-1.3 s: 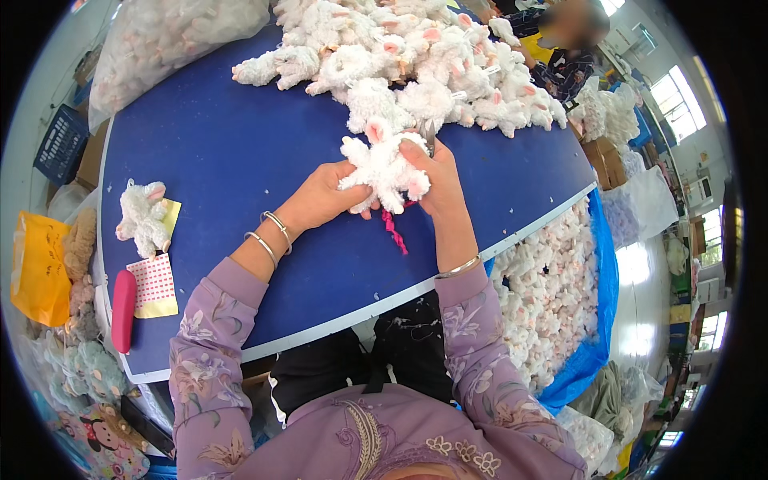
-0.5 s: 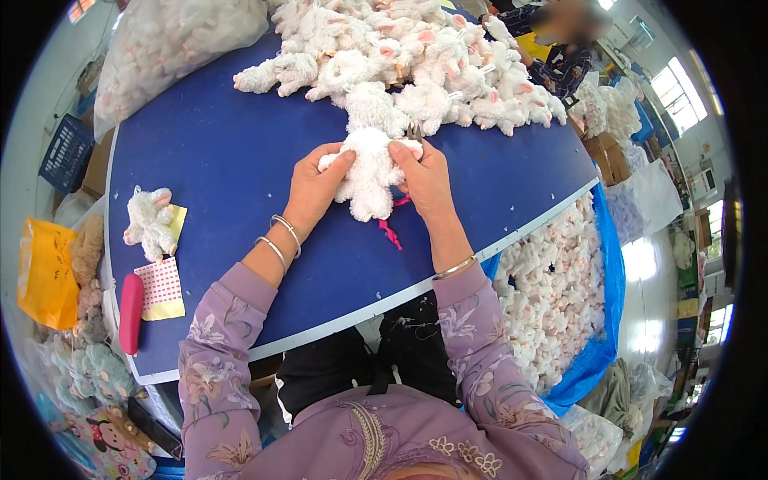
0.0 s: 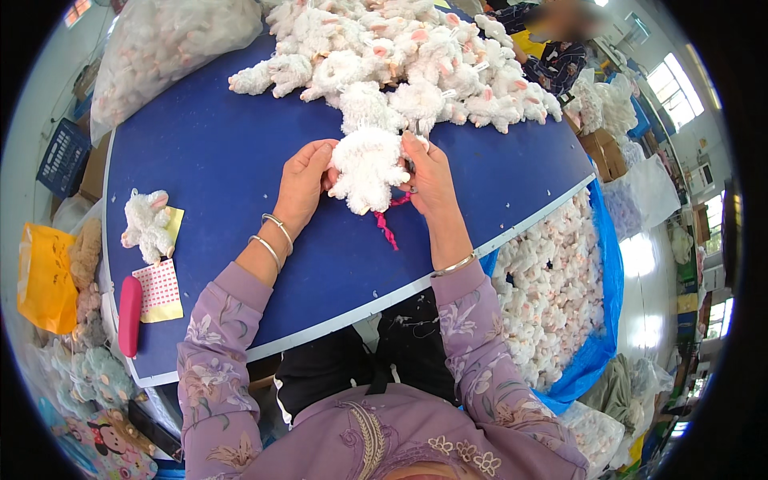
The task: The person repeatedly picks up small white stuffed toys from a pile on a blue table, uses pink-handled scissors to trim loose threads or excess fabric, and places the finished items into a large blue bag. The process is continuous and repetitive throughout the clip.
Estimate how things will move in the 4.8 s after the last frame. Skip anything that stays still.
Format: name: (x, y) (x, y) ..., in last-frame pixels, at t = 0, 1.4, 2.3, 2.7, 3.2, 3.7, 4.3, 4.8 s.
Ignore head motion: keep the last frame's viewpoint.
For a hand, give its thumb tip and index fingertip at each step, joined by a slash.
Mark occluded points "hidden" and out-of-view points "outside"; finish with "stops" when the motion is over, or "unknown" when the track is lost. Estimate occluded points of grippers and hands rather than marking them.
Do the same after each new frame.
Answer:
thread snips with pink cord: (415, 142) hidden (397, 124) (393, 121) (507, 128) (420, 120) (383, 134) (398, 124)
white plush lamb: (366, 108) (351, 118) (349, 146) (348, 156) (627, 133) hidden hidden hidden
white plush lamb: (420, 103) (420, 103) (420, 103) (420, 103) (420, 103) (376, 122) (342, 162) (343, 160)
left hand: (328, 146)/(341, 148) (333, 147)/(336, 139) (327, 145)/(335, 150) (311, 141)/(334, 136) (303, 127)/(334, 135) (331, 144)/(333, 132) (338, 151)/(340, 138) (325, 138)/(333, 134)
right hand: (408, 134)/(401, 148) (371, 136)/(380, 117) (378, 124)/(373, 127) (375, 127)/(372, 135) (528, 123)/(500, 107) (398, 128)/(398, 132) (363, 141)/(361, 145) (376, 131)/(376, 137)

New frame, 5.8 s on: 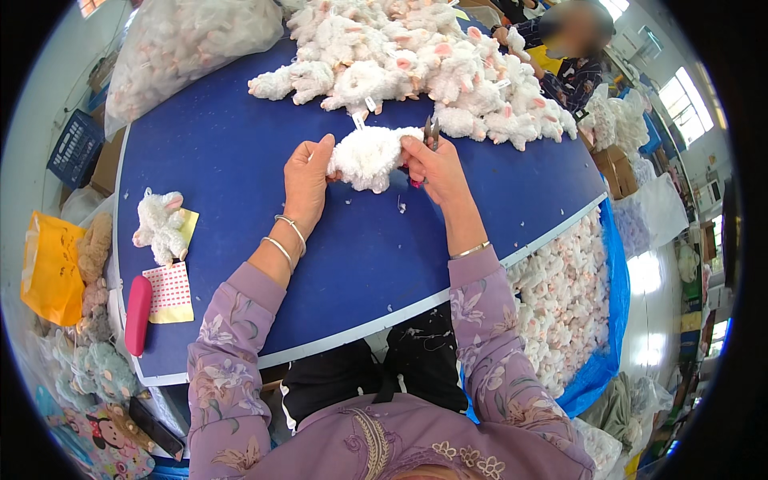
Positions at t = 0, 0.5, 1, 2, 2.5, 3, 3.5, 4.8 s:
thread snips with pink cord: (431, 136) (446, 130) (430, 148) (444, 135) (415, 140) (452, 124) hidden (349, 173)
white plush lamb: (367, 158) (382, 145) (381, 167) hidden hidden hidden hidden hidden
white plush lamb: (362, 86) (362, 86) (362, 86) (362, 86) (362, 86) hidden hidden (335, 210)
pile of white plush lambs: (416, 60) (416, 60) (416, 60) (416, 60) (412, 58) (412, 67) (422, 86) (425, 76)
left hand: (328, 139)/(329, 152) (321, 137)/(321, 135) (372, 177)/(365, 147) (330, 129)/(342, 126) outside (340, 62)/(326, 55) (390, 132)/(368, 117) (308, 196)/(291, 163)
right hand: (407, 138)/(406, 149) (431, 129)/(424, 141) (427, 135)/(409, 157) (439, 122)/(423, 132) (402, 136)/(398, 149) (443, 114)/(432, 128) (485, 138)/(482, 142) (338, 162)/(342, 160)

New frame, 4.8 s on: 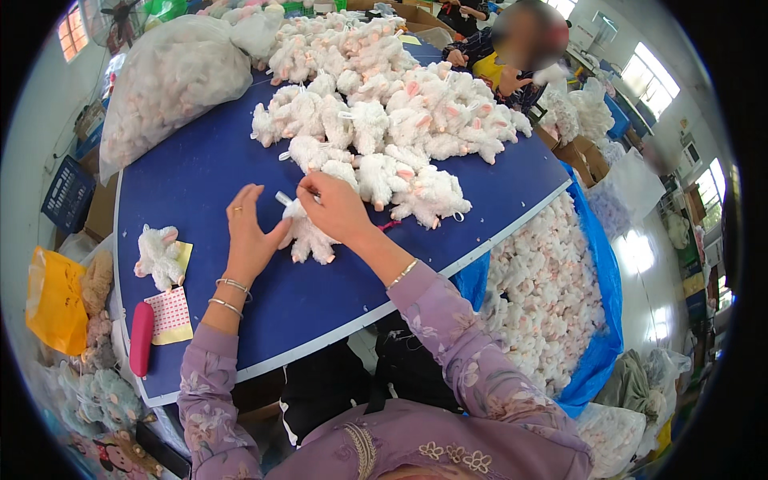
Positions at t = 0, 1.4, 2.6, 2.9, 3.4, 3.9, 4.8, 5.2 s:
thread snips with pink cord: (317, 197) hidden (315, 217) (321, 213) (338, 203) (345, 206) (324, 192) (317, 191)
white plush lamb: (308, 230) (274, 205) (271, 213) (276, 217) (281, 220) (282, 214) (296, 238) (290, 236)
left hand: (285, 221)/(268, 194) (257, 207)/(263, 198) (244, 207)/(257, 197) (248, 207)/(261, 198) (249, 207)/(263, 196) (260, 206)/(266, 198) (270, 214)/(281, 206) (281, 218)/(284, 207)
right hand: (306, 189)/(310, 187) (292, 212)/(292, 212) (294, 226)/(295, 217) (301, 214)/(300, 218) (319, 205)/(316, 214) (310, 212)/(320, 214) (304, 204)/(307, 212) (298, 199)/(302, 212)

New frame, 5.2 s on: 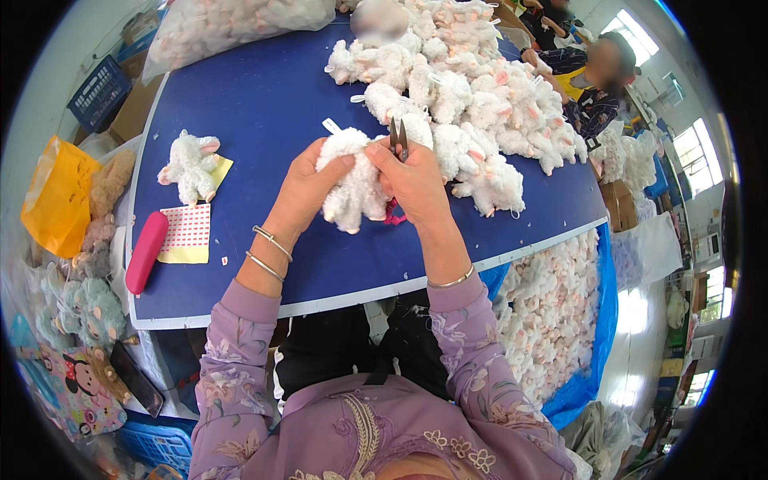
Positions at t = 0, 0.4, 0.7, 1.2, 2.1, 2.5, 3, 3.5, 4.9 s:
thread snips with pink cord: (398, 140) (393, 179) (382, 179) (374, 181) (472, 138) (420, 147) (412, 151) (410, 152) (405, 167)
white plush lamb: (353, 179) (348, 164) (348, 172) (351, 173) (686, 281) hidden hidden hidden hidden
white plush lamb: (415, 131) (415, 131) (415, 131) (415, 131) (415, 131) (373, 160) (363, 174) (369, 193) (379, 161)
left hand: (349, 157)/(352, 147) (329, 143)/(334, 134) (329, 143)/(338, 136) (333, 145)/(341, 139) (342, 143)/(352, 153) (361, 159)/(363, 152) (336, 141)/(358, 147) (356, 157)/(368, 165) (356, 156)/(357, 160)
right hand: (377, 143)/(375, 158) (390, 183)/(393, 191) (379, 189)/(390, 189) (368, 191)/(378, 186) (455, 134)/(464, 122) (394, 155)/(391, 147) (392, 160)/(375, 158) (384, 159)/(377, 156) (390, 168)/(383, 185)

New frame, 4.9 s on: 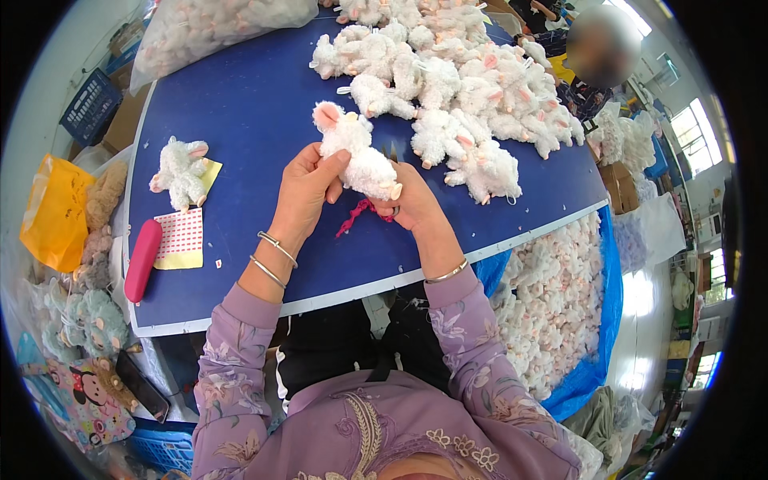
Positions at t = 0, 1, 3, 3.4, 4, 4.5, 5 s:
thread snips with pink cord: (395, 158) (403, 161) (355, 183) (389, 178) (447, 150) (417, 170) (394, 183)
white plush lamb: (358, 154) (318, 144) (311, 145) (347, 152) hidden hidden hidden
white plush lamb: (440, 136) (440, 136) (440, 136) (440, 136) (439, 133) (363, 157) (347, 160)
left hand: (343, 150)/(345, 155) (319, 142)/(323, 131) (295, 137)/(313, 144) (334, 149)/(343, 152) (339, 152)/(348, 142) (352, 155)/(356, 146) (334, 147)/(346, 144)
right hand: (379, 160)/(373, 178) (383, 154)/(377, 166) (329, 194)/(332, 201) (374, 175)/(367, 173) (442, 153)/(451, 142) (398, 179)/(399, 165) (380, 180)/(380, 172)

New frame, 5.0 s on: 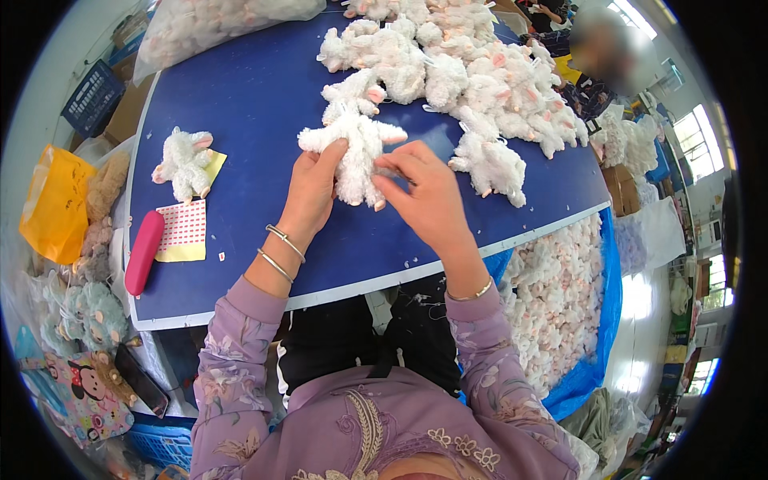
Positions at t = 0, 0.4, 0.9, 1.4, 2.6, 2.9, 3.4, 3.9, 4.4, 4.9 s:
thread snips with pink cord: (402, 178) (468, 157) (387, 174) hidden (415, 167) (407, 180) (391, 179) (407, 169) (413, 167) (448, 167)
white plush lamb: (354, 154) (353, 158) (355, 155) (362, 161) (361, 170) (357, 169) (351, 166) (367, 172) (359, 177) (354, 166)
left hand: (341, 140)/(353, 137) (337, 140)/(349, 136) (340, 142)/(350, 134) (346, 146)/(354, 138) (361, 158)/(362, 150) (357, 155)/(357, 146) (349, 149)/(352, 144) (375, 167)/(369, 150) (366, 165)/(365, 155) (359, 156)/(358, 141)
right hand: (388, 174)/(388, 166) (440, 161)/(432, 178) (387, 180)/(397, 195) (396, 176)/(398, 192) (395, 174)/(397, 177) (381, 186)/(390, 178) (370, 189)/(375, 177) (388, 180)/(389, 182) (396, 176)/(391, 180) (440, 156)/(427, 171)

